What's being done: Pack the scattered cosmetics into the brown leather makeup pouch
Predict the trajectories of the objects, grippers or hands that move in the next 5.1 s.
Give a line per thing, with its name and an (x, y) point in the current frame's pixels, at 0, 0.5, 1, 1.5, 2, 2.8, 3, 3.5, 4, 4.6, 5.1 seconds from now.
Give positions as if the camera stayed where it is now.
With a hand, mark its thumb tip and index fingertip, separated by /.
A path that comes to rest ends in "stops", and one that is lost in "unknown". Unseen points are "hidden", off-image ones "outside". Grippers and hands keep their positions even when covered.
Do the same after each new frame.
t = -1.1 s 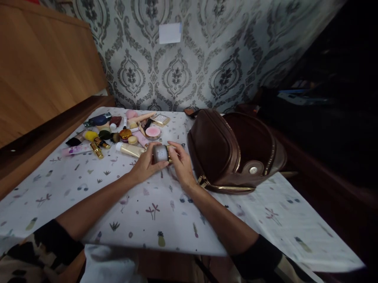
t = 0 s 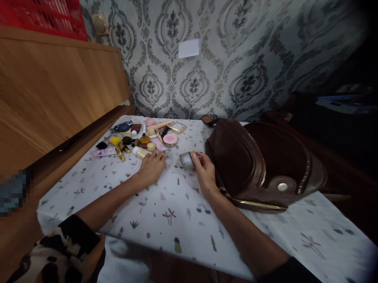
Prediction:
frosted jar with gold lid: (188, 160) (189, 164) (189, 164) (189, 165) (189, 165) (188, 164) (189, 164) (184, 165) (183, 167) (200, 166) (260, 145)
pale yellow tube with white cap: (141, 153) (141, 153) (132, 154) (126, 154) (120, 155) (119, 159) stops
pink tube with silver cap: (158, 144) (155, 144) (152, 144) (149, 149) stops
left hand: (163, 163)/(164, 162) (166, 159)/(167, 147) (150, 158)/(151, 155) (129, 163)/(143, 156) (118, 160)/(122, 153) (136, 150)/(138, 147) (152, 152)/(155, 142) (177, 173)/(179, 153) (181, 178)/(184, 160) (202, 178)/(200, 156) (260, 121)/(257, 125)
right hand: (193, 153)/(193, 153) (193, 160)/(194, 156) (193, 160)/(194, 157) (193, 160)/(194, 156) (193, 160)/(194, 156) (193, 160)/(194, 156) (193, 160)/(194, 157) (185, 166)/(192, 154) (182, 171)/(185, 157) (205, 175)/(208, 156) (259, 159)/(266, 136)

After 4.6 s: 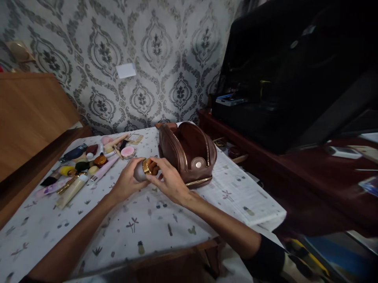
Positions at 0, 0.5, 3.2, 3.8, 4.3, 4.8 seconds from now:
frosted jar with gold lid: (145, 169) (165, 144) hidden hidden hidden hidden
left hand: (150, 178)/(146, 160) (153, 130)/(165, 130) (174, 145)/(181, 145) (168, 130)/(171, 131) (162, 127)/(162, 131) (162, 130)/(163, 135)
right hand: (147, 175)/(148, 159) (163, 153)/(169, 137) (174, 130)/(176, 125) (203, 137)/(199, 133) (200, 136)/(196, 130) (215, 147)/(216, 148)

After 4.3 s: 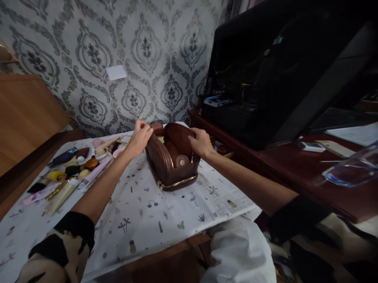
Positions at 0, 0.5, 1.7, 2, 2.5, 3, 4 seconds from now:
left hand: (151, 128)/(152, 133) (151, 132)/(153, 136) (149, 131)/(152, 135) (152, 129)/(155, 133) (149, 139)/(152, 134) (104, 169)/(103, 162) (111, 146)/(112, 144)
right hand: (188, 136)/(184, 131) (204, 146)/(205, 147) (187, 140)/(184, 134) (193, 142)/(190, 131) (191, 144)/(193, 132) (131, 181)/(122, 178) (124, 170)/(121, 166)

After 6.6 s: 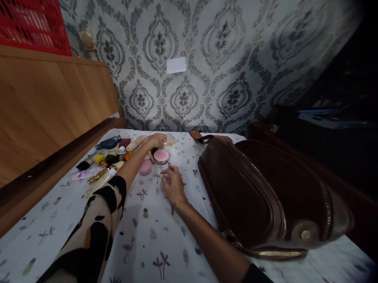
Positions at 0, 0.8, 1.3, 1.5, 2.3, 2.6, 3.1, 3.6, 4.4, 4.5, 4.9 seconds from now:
peach foundation tube: (136, 143) (136, 143) (140, 141) (141, 141) (140, 140) (140, 142) (149, 153) (154, 163) (152, 161) (158, 158) (159, 164)
right hand: (164, 177)/(159, 173) (164, 176)/(159, 173) (164, 176)/(159, 173) (164, 176)/(159, 173) (164, 176)/(160, 173) (164, 176)/(160, 173) (165, 166)/(163, 160) (161, 177)/(161, 165) (164, 175)/(163, 169) (164, 175)/(163, 168) (172, 169)/(171, 164)

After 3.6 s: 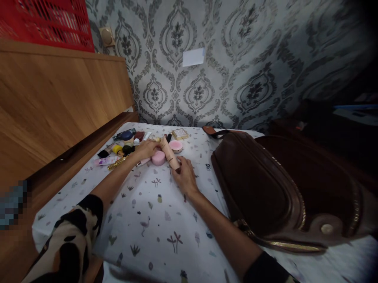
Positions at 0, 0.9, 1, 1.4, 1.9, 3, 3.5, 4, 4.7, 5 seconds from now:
peach foundation tube: (169, 154) (167, 152) (173, 150) (175, 155) (176, 154) (164, 159) (162, 160) (162, 159) stops
right hand: (174, 169)/(175, 158) (178, 167)/(176, 161) (178, 167)/(177, 160) (185, 161)/(184, 157) (190, 158)/(187, 157) (169, 167)/(172, 163) (165, 171)/(168, 162) (165, 172)/(168, 163) (170, 168)/(171, 164) (171, 167)/(171, 164)

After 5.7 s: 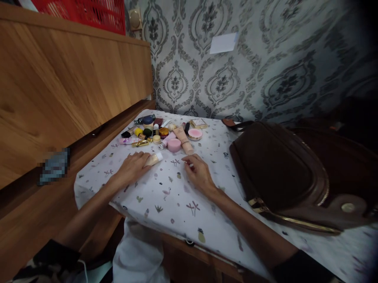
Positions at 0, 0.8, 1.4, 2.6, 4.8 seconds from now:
pale yellow tube with white cap: (152, 160) (172, 168) (173, 168) (174, 168) hidden
small lilac patterned tube: (128, 141) (128, 141) hidden (141, 148) (145, 147)
left hand: (151, 166)/(152, 160) (152, 147)/(154, 143) (137, 143)/(139, 138) (148, 149)/(142, 143) unknown
right hand: (187, 163)/(181, 161) (181, 167)/(179, 165) (177, 172)/(176, 167) (177, 171)/(176, 166) unknown

